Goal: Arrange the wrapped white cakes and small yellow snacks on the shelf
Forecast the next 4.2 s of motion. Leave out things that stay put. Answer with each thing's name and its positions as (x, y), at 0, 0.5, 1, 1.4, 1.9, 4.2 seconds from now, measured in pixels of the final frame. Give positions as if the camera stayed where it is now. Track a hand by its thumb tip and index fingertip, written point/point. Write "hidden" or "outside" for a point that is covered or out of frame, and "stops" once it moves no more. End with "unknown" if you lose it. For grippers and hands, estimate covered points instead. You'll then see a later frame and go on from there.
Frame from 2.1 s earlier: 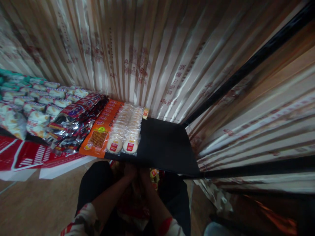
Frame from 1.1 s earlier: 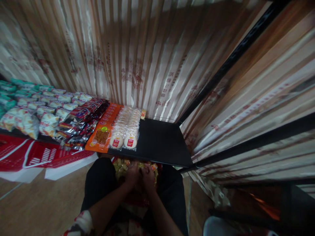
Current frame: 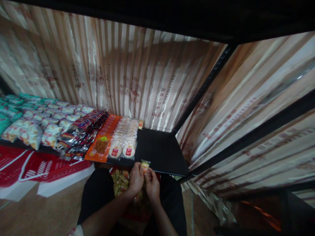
small yellow snack packet: (145, 166) (148, 158) (150, 150) (150, 146) (150, 140) hidden
left hand: (141, 167)/(142, 166) (143, 162)/(146, 158) (147, 157)/(147, 152) (147, 153)/(147, 149) (149, 147)/(148, 145) unknown
right hand: (146, 173)/(146, 169) (149, 164)/(149, 160) (150, 156)/(150, 153) (149, 153)/(150, 150) (150, 148)/(150, 144) unknown

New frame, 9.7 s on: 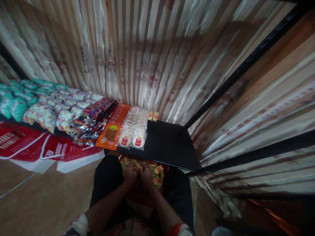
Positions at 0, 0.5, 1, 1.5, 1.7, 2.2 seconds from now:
small yellow snack packet: (139, 168) (143, 168) (148, 166) (150, 161) (151, 157) (156, 150)
left hand: (133, 169)/(136, 165) (138, 171)/(140, 165) (143, 172)/(145, 164) (145, 165)/(148, 163) (146, 162)/(148, 160) (151, 157)/(153, 155)
right hand: (140, 168)/(139, 164) (147, 169)/(144, 165) (152, 167)/(147, 161) (153, 157)/(151, 150) (155, 154)/(156, 146) (156, 154)/(156, 151)

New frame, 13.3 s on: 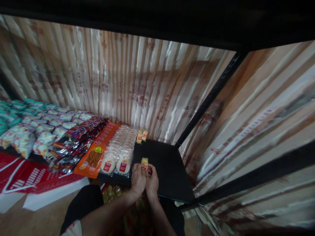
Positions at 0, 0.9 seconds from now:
small yellow snack packet: (145, 163) (147, 149)
left hand: (141, 168)/(144, 169) (145, 153)/(147, 153)
right hand: (146, 170)/(146, 166) (148, 154)/(148, 152)

